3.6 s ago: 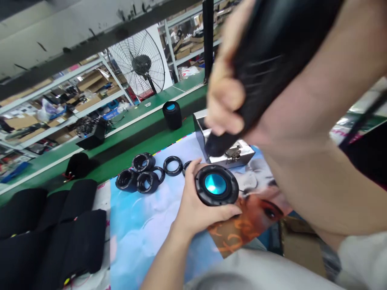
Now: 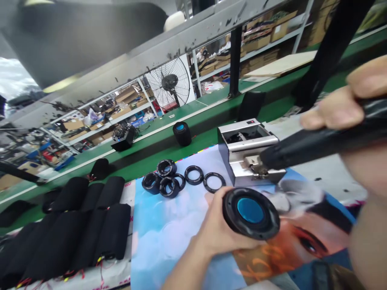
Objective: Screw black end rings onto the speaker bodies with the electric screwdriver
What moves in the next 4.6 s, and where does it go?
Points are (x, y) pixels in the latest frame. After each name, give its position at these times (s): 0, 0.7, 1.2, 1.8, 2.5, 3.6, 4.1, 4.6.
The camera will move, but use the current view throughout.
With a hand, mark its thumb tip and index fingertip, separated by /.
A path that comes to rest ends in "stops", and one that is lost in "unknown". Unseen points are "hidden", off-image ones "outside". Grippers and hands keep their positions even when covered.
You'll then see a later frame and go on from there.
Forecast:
black electric screwdriver: hidden hidden (323, 197) (221, 180) (225, 193) (236, 187) (225, 189) (218, 193)
black cylindrical speaker with blue end: (250, 214) (137, 156) (141, 153) stops
black cylindrical speaker with blue end: (182, 134) (182, 134) (178, 132) (195, 218) (200, 220) (195, 213) (197, 216) (191, 220)
black end ring: (214, 183) (214, 183) (214, 183) (214, 183) (214, 196) (215, 183) (201, 192) (188, 220)
left hand: (278, 253)/(239, 189) (148, 139)/(143, 137) (183, 130)/(169, 117) (216, 242)/(171, 193) (213, 246)/(188, 194) (209, 224)/(168, 192) (213, 229)/(171, 188) (215, 245)/(166, 186)

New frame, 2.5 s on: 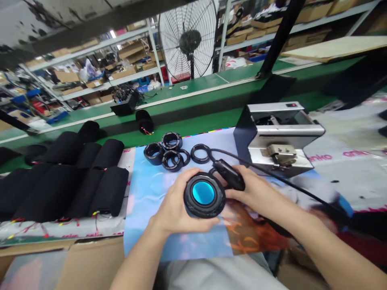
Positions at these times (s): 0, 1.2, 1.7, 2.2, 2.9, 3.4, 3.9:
black electric screwdriver: (231, 176) (256, 171) (260, 170) (244, 173) (226, 177) (228, 173) outside
black cylindrical speaker with blue end: (204, 196) (200, 189) (204, 192) (197, 195) (200, 188) (200, 190) (220, 182)
black end ring: (218, 176) (230, 163) (221, 169) (197, 194) (199, 188) (199, 189) (224, 180)
left hand: (217, 222)/(200, 169) (216, 202)/(175, 163) (224, 208)/(180, 159) (228, 224)/(174, 157) (230, 225)/(181, 159) (227, 220)/(193, 168) (247, 198)/(216, 159)
right hand: (223, 188)/(227, 172) (229, 178)/(234, 157) (224, 186)/(228, 154) unknown

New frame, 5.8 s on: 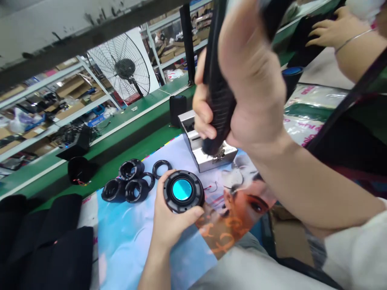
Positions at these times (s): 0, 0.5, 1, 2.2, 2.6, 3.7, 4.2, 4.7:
black electric screwdriver: (223, 81) (230, 106) (229, 105) (238, 94) (250, 82) hidden hidden (247, 69)
left hand: (205, 206)/(176, 174) (207, 209)/(176, 172) (204, 207)/(174, 172) (204, 211)/(175, 172) (204, 210)/(175, 172) (204, 204)/(176, 171) (203, 202)/(190, 187) (202, 205)/(174, 171)

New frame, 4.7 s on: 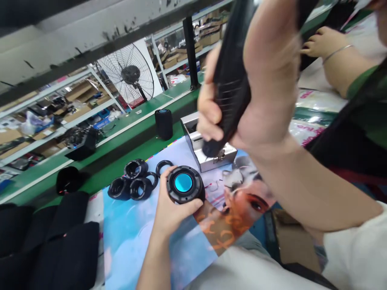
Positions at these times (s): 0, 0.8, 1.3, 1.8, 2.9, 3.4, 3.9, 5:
black electric screwdriver: (233, 81) (235, 101) (228, 98) (127, 120) (71, 117) (196, 110) (297, 104) hidden
left hand: (202, 199)/(177, 169) (204, 200)/(177, 169) (206, 201)/(177, 170) (206, 201)/(179, 169) (207, 202)/(179, 168) (202, 200)/(172, 170) (205, 208)/(175, 173) unknown
right hand: (215, 34)/(214, 88) (213, 97)/(217, 113) (212, 40)/(213, 93) unknown

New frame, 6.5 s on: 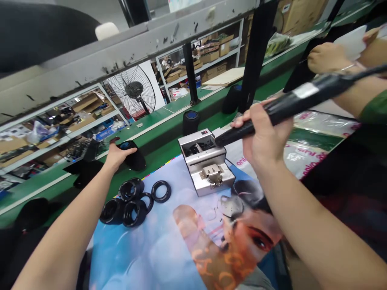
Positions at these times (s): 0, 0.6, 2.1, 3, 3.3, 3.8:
black electric screwdriver: (281, 109) (264, 192) (186, 225) (173, 239) (174, 199) (172, 200)
black cylindrical speaker with blue end: (132, 155) (137, 247) (158, 261) (161, 281) (155, 278) (153, 273)
left hand: (137, 148)/(121, 139) (164, 248)/(112, 216) outside/(142, 228) outside/(141, 249) outside/(123, 246) (171, 289)/(124, 246)
right hand: (275, 95)/(293, 101) (250, 179)/(255, 181) (162, 239)/(167, 218) (146, 235)/(162, 225) (152, 205)/(162, 191) (167, 218)/(167, 198)

